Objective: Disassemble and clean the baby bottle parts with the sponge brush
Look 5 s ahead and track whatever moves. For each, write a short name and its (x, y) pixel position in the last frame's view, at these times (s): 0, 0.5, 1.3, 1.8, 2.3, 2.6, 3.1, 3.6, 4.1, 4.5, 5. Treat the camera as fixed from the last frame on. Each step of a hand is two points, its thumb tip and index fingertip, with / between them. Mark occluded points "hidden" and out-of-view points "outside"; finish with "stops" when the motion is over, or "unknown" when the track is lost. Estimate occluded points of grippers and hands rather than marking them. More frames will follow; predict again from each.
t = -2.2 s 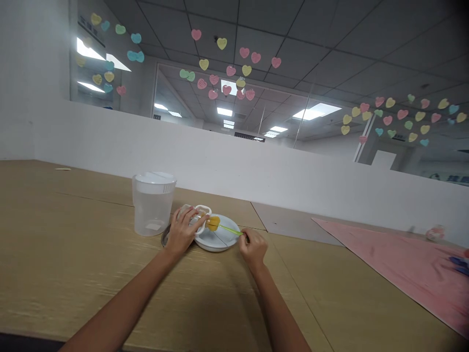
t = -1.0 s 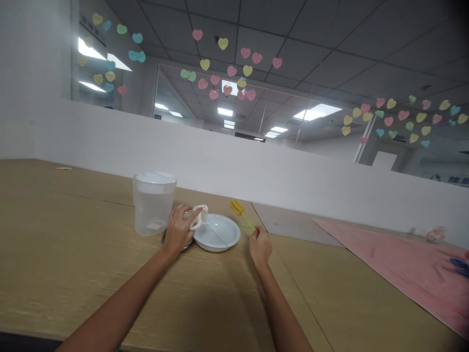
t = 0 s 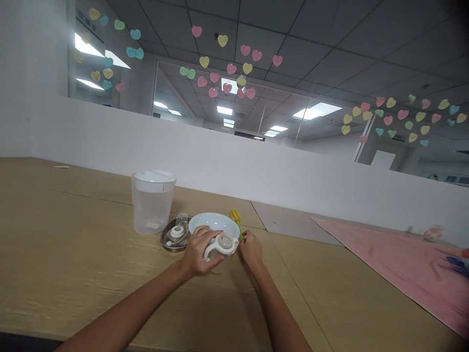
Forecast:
clear baby bottle with white handles: (219, 248) (222, 254) (217, 258) stops
thin wire straw brush: hidden hidden (217, 235) (219, 234) (223, 236) (228, 235) (229, 235) (231, 228) (223, 228) (223, 237) (224, 235)
clear nipple with weighted straw: (171, 242) (171, 242) hidden hidden (183, 215) (191, 214) (207, 228) (205, 228) (208, 228) stops
left hand: (224, 256)/(223, 234) (225, 260)/(226, 240) (185, 223)/(185, 226) (183, 230)/(183, 232) (181, 217)/(178, 219) (189, 218)/(192, 216) (207, 230)/(208, 231) (209, 229)/(208, 235) (210, 230)/(210, 236) stops
right hand: (247, 241)/(243, 236) (242, 246)/(240, 242) (231, 229)/(222, 237) (228, 231)/(221, 243) (235, 230)/(236, 240) (239, 230)/(242, 235) (240, 229)/(244, 219) (246, 227)/(236, 227) (240, 244)/(228, 242) (241, 248)/(230, 251) (243, 247)/(232, 250)

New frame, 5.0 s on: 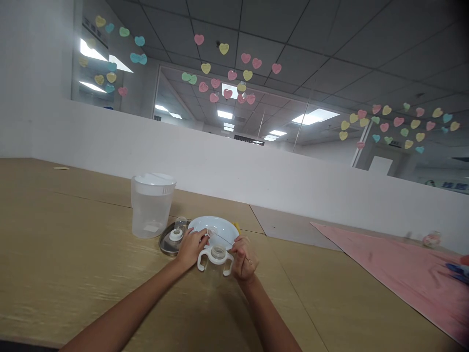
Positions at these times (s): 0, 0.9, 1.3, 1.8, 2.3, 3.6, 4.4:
right hand: (242, 251)/(231, 255) (235, 249)/(227, 255) (236, 239)/(226, 241) (236, 233)/(229, 250) (229, 232)/(222, 247) (234, 230)/(226, 235) (243, 229)/(224, 236)

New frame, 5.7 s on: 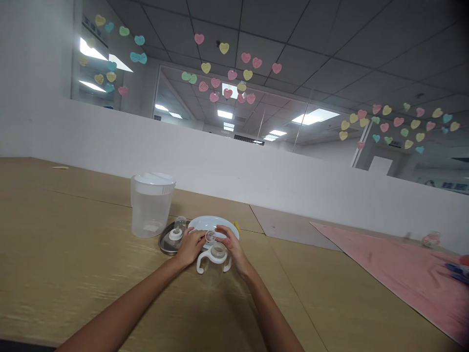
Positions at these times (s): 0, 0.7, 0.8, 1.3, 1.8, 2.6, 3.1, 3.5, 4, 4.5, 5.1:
clear nipple with weighted straw: (210, 236) (214, 237) (214, 238) (216, 238) (216, 238) (216, 238) (217, 237) (217, 236) (216, 236) (215, 229) (216, 227)
left hand: (208, 236)/(213, 238) (212, 233)/(216, 233) (212, 235)/(216, 233) (213, 243)/(214, 231) (213, 244)/(214, 231) (213, 242)/(215, 233) (215, 243)/(215, 232) (215, 242)/(215, 231) (214, 242)/(215, 236) (212, 245)/(217, 236) (212, 245)/(218, 235)
right hand: (226, 239)/(218, 227) (220, 244)/(220, 224) (218, 245)/(220, 223) (213, 251)/(220, 225) (212, 252)/(220, 225) (212, 251)/(221, 223) (213, 250)/(222, 222) (213, 251)/(223, 222) (214, 246)/(223, 224) stops

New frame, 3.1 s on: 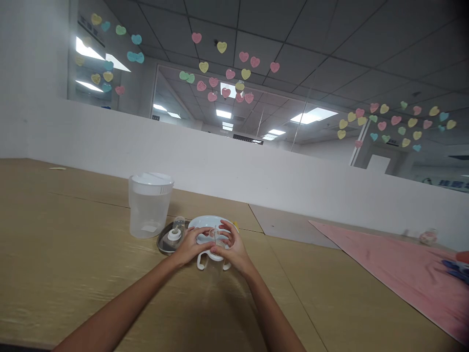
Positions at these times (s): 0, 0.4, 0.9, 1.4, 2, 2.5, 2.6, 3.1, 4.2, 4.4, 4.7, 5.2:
thin wire straw brush: hidden hidden hidden hidden hidden hidden hidden (222, 233) (228, 231) (228, 231) (230, 231) (234, 231)
clear nipple with weighted straw: (215, 237) (215, 236) (215, 236) (213, 228) (214, 227) (216, 227) (216, 227) (214, 226) (216, 231) stops
left hand: (213, 242)/(214, 232) (213, 242)/(213, 231) (213, 241)/(213, 236) (210, 245)/(216, 235) (210, 245)/(217, 234) (213, 247)/(220, 235) (213, 247)/(220, 235) (209, 234)/(215, 222) (209, 232)/(211, 232) stops
right hand: (211, 250)/(220, 222) (212, 251)/(222, 222) (213, 245)/(221, 223) (211, 247)/(215, 230) (212, 246)/(215, 231) (215, 240)/(219, 232) (216, 240)/(219, 233) (219, 239)/(224, 232) (224, 232)/(225, 232) (225, 232)/(224, 233) (229, 229)/(227, 231) (250, 225)/(248, 229)

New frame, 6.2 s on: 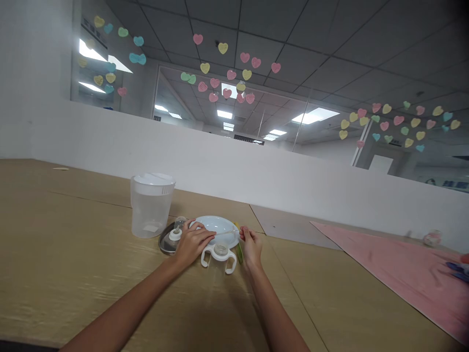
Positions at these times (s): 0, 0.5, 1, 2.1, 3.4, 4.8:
thin wire straw brush: (234, 231) (235, 235) (235, 239) (225, 237) stops
clear nipple with weighted straw: (220, 233) (213, 233) (206, 228) (206, 231) (208, 236) (203, 244)
left hand: (213, 236)/(216, 235) (212, 235)/(215, 235) (206, 228)/(206, 229) (203, 227)/(207, 225) (202, 233)/(208, 232) (208, 236)/(215, 230)
right hand: (244, 226)/(240, 230) (276, 236)/(271, 238) (246, 229)/(243, 234) (238, 233)/(235, 238) stops

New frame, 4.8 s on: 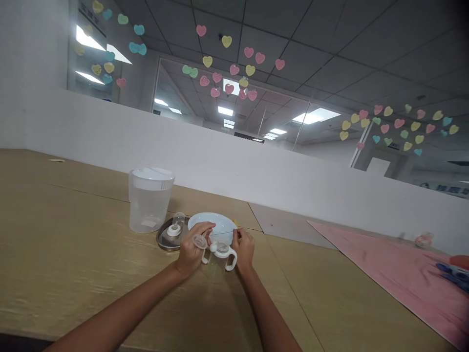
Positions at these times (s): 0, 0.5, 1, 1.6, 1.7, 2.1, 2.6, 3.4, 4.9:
clear nipple with weighted straw: (202, 241) (206, 242) (206, 243) (203, 241) (204, 244) (214, 252) (224, 244) (215, 251) (215, 251)
white screw collar ring: (174, 230) (174, 230) (174, 230) (174, 230) (174, 230) (174, 230) (174, 230) hidden (219, 231)
left hand: (207, 232)/(215, 226) (208, 232)/(217, 224) (213, 232)/(218, 224) (211, 234)/(219, 229) (213, 237)/(221, 232) (220, 245)/(227, 241) (223, 245)/(226, 247) (186, 214)/(185, 224) (211, 232)/(214, 231)
right hand: (237, 229)/(233, 235) (236, 230)/(233, 235) (236, 230)/(233, 235) (236, 230)/(233, 235) (236, 230)/(233, 235) (235, 230)/(233, 235) (236, 230)/(233, 234) (237, 231)/(234, 233) (222, 240)/(217, 233)

